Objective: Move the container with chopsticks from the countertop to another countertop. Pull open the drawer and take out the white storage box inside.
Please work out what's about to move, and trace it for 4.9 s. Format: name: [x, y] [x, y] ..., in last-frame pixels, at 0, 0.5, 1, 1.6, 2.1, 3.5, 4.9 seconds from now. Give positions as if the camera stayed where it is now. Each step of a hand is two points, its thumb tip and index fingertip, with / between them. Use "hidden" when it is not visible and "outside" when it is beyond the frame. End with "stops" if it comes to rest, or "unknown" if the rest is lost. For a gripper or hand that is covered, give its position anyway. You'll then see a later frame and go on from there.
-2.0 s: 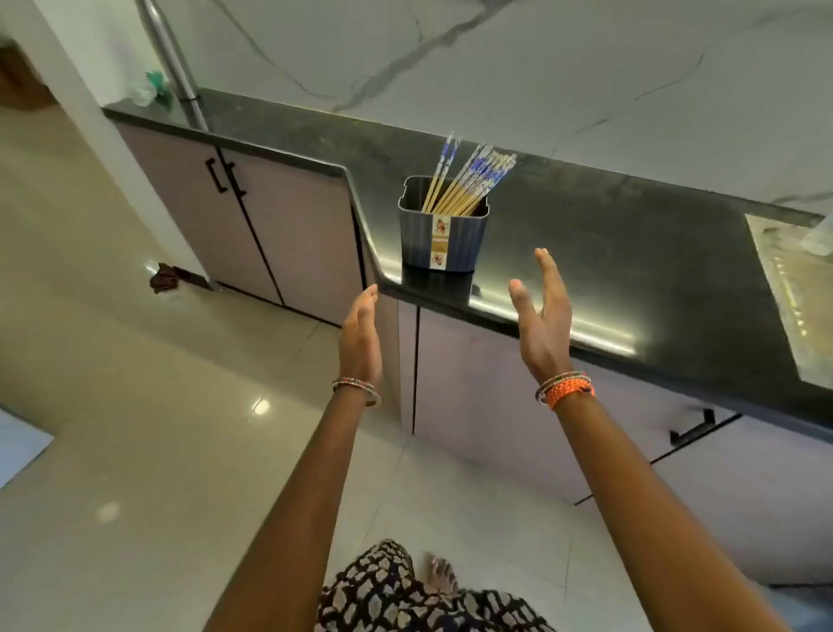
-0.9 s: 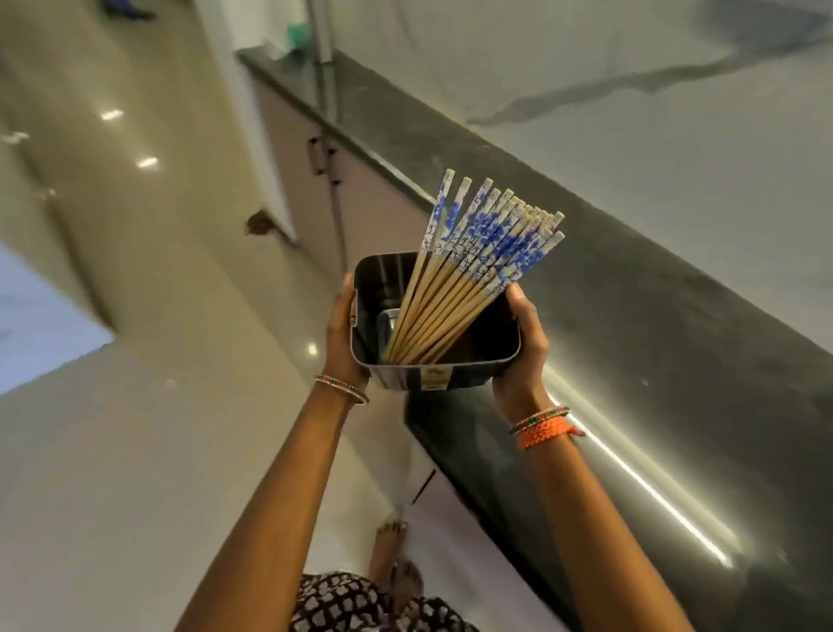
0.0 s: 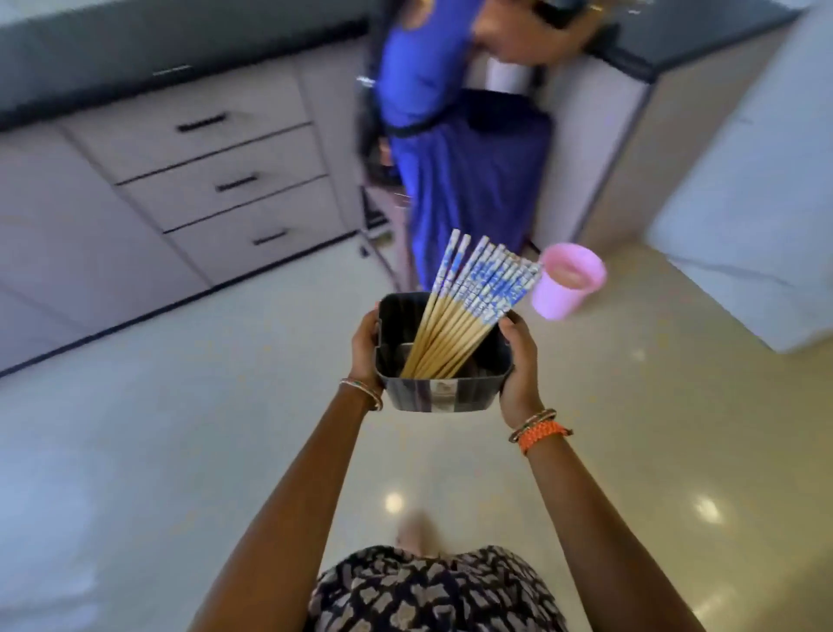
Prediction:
dark ribbed chopstick container: [442, 358] [272, 204] [178, 72] [140, 13] [147, 24] stops
kitchen drawer with black handle: [193, 120] [193, 120] [193, 120] [193, 120] [193, 120] [184, 100] [209, 157]
left hand: [380, 307]/[400, 315] [193, 185]/[232, 189] [103, 43]/[139, 59] outside [91, 13]/[99, 17] [170, 101]/[173, 113] [188, 154]/[194, 157]
right hand: [492, 321]/[481, 311] [295, 153]/[299, 159] [185, 22]/[195, 44] outside outside [209, 131]/[211, 138] [215, 160]/[219, 165]

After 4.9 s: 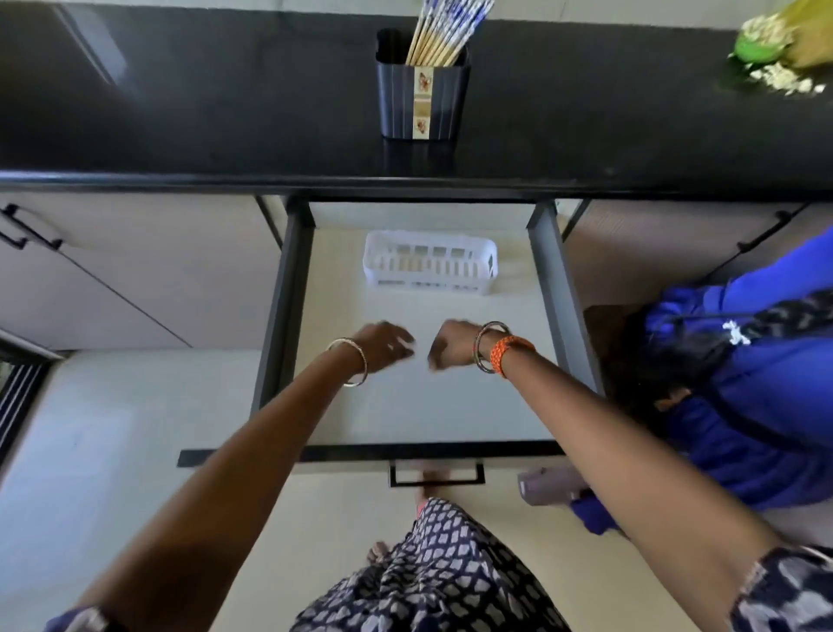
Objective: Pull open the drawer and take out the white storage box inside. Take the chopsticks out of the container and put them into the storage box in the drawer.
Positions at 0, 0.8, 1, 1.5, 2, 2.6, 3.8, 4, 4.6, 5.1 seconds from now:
white slotted storage box: [429, 262] [429, 298] [426, 347] [423, 382] stops
wooden chopsticks with blue-white tops: hidden hidden hidden hidden hidden [456, 32] [427, 304] [432, 370] [422, 400] [420, 402]
left hand: [407, 355]/[409, 346] [382, 326]/[400, 316] [380, 376]/[396, 364] [375, 416]/[392, 389] [397, 76]/[416, 73] [397, 56]/[398, 58] [402, 289]/[391, 306] [334, 364]/[336, 360] [337, 403]/[345, 397] [332, 391]/[345, 392]
right hand: [437, 365]/[435, 359] [460, 336]/[447, 328] [458, 382]/[442, 368] [451, 428]/[435, 404] [475, 48]/[466, 46] [469, 9]/[475, 20] [438, 303]/[410, 285] [459, 368]/[418, 356] [439, 393]/[406, 391] [437, 384]/[408, 392]

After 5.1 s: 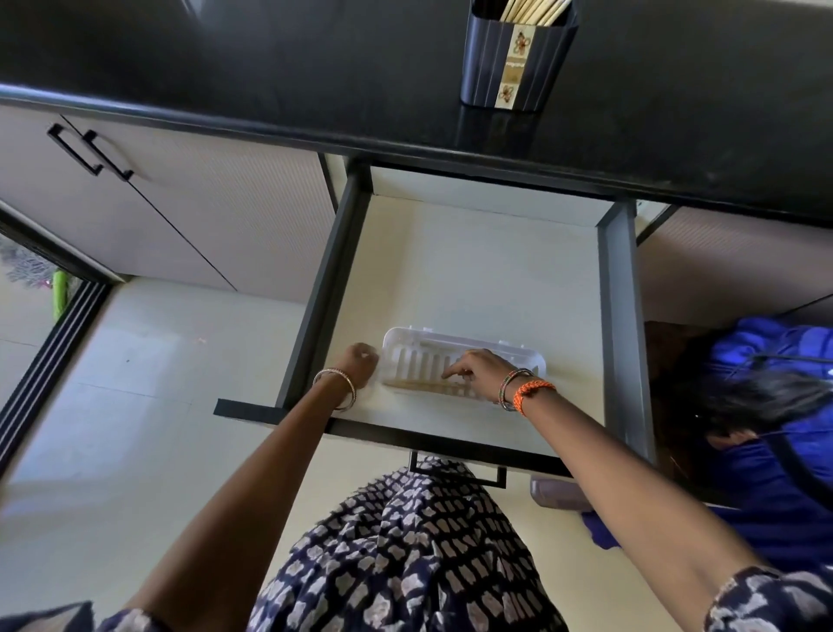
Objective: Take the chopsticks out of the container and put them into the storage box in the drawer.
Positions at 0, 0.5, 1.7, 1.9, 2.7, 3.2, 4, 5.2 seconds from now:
wooden chopsticks with blue-white tops: hidden hidden outside outside [514, 317] [460, 363] [467, 375] hidden
left hand: [370, 360]/[382, 363] [494, 20]/[513, 2] [509, 18]/outside outside [416, 316]/[444, 274] [380, 360]/[381, 368] [449, 192]/[452, 175] [501, 16]/[504, 8]
right hand: [475, 372]/[444, 375] outside outside outside [512, 317]/[493, 303] [479, 367]/[446, 353] [552, 207]/[508, 208] outside

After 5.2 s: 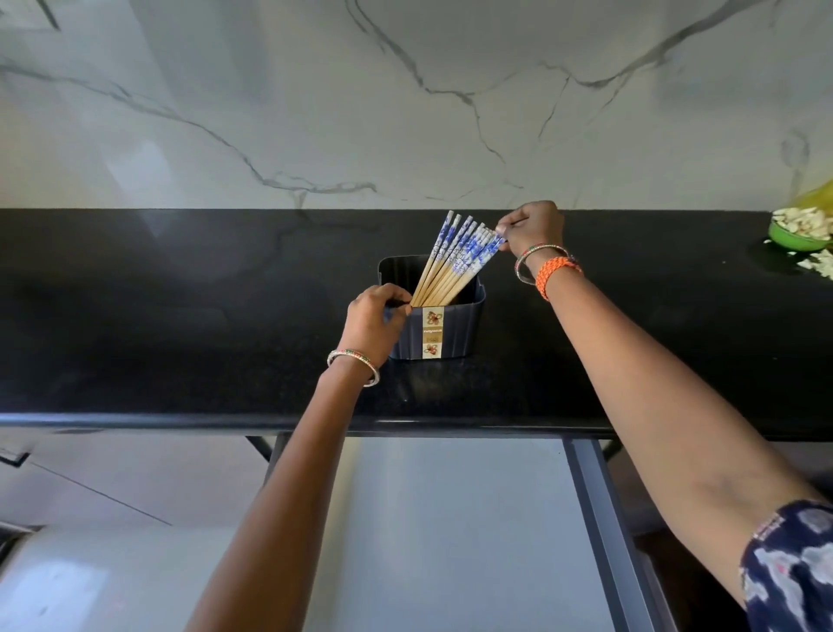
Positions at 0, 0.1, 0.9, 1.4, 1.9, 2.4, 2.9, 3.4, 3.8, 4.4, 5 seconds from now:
wooden chopsticks with blue-white tops: [467, 275] [470, 269] [472, 353] [450, 399] outside outside outside outside hidden hidden hidden
left hand: [406, 307]/[408, 297] [411, 310]/[411, 292] [416, 360]/[415, 359] [425, 404]/[404, 402] outside/[315, 606] outside outside outside outside outside outside
right hand: [503, 231]/[501, 230] [508, 224]/[507, 224] [594, 340]/[592, 330] [582, 378]/[569, 363] outside outside outside outside outside outside outside

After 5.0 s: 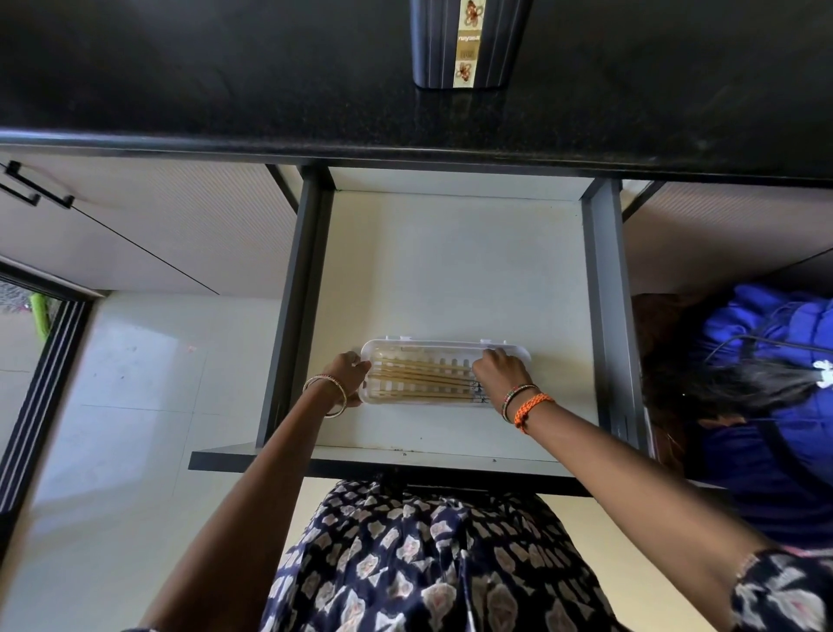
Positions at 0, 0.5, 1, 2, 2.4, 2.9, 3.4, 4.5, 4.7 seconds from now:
wooden chopsticks with blue-white tops: hidden hidden hidden outside outside outside [452, 252] [437, 368] [437, 368]
left hand: [367, 361]/[369, 364] [366, 361]/[369, 364] [361, 226]/[373, 213] outside outside outside [439, 251]/[431, 232] [351, 371]/[367, 372] [350, 367]/[369, 362]
right hand: [502, 369]/[481, 364] [480, 378]/[449, 361] [489, 235]/[459, 226] outside outside outside [469, 265]/[444, 230] [470, 364]/[426, 342] [474, 373]/[430, 347]

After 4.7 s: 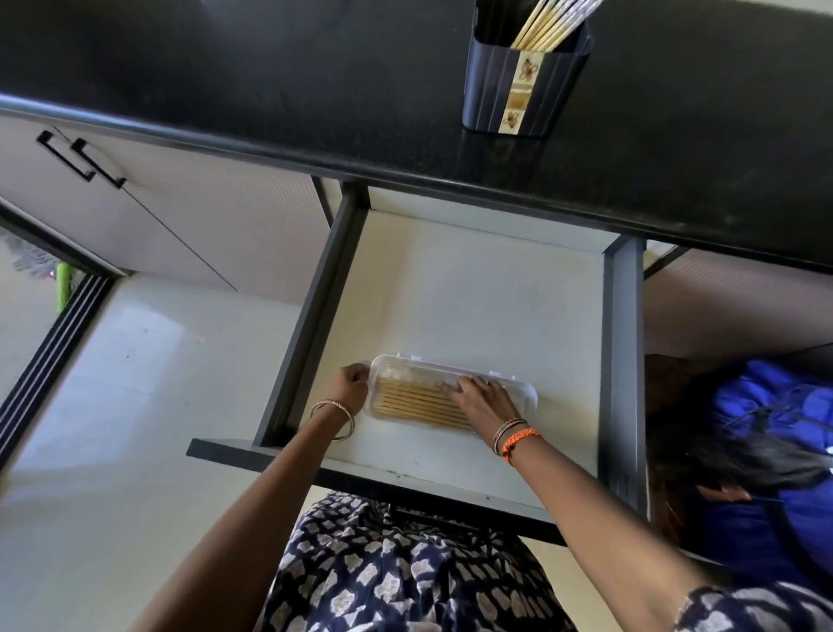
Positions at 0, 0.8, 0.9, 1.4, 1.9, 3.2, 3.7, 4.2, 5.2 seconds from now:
wooden chopsticks with blue-white tops: hidden hidden [563, 29] [564, 29] outside [449, 394] [449, 393] hidden hidden
left hand: [359, 380]/[377, 378] [513, 12]/outside [508, 26]/[528, 28] [495, 31]/[518, 40] outside [372, 373]/[385, 364] [367, 354]/[381, 338] [469, 50]/[480, 28] [484, 10]/[501, 9]
right hand: [478, 406]/[438, 373] outside/[624, 0] outside/[604, 7] outside/[601, 4] outside [506, 391]/[500, 394] [501, 384]/[499, 378] [618, 45]/[606, 46] outside

